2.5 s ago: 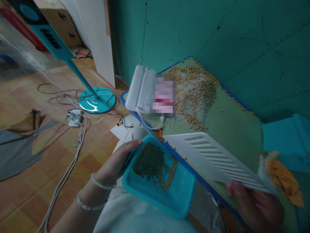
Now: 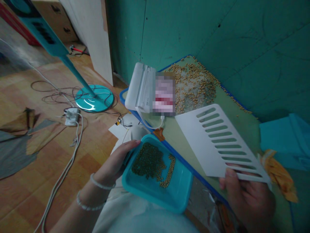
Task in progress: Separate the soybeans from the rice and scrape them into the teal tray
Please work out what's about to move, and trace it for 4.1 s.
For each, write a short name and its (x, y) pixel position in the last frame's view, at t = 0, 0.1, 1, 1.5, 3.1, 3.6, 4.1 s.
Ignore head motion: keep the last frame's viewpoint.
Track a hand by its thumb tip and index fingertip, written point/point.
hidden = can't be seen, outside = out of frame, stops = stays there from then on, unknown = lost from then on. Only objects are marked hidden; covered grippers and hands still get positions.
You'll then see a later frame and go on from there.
white slotted plastic scraper: hidden hidden hidden (210, 141) (226, 111) (248, 105) (257, 110)

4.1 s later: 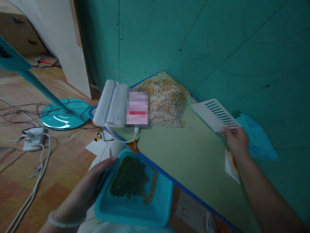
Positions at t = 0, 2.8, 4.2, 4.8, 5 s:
white slotted plastic scraper: (215, 116) (211, 127) (224, 129) (208, 127) (206, 127)
right hand: (224, 126)/(224, 125) (225, 130)/(225, 131) (232, 139)/(234, 141) (219, 135)/(220, 134) (217, 135)/(219, 133)

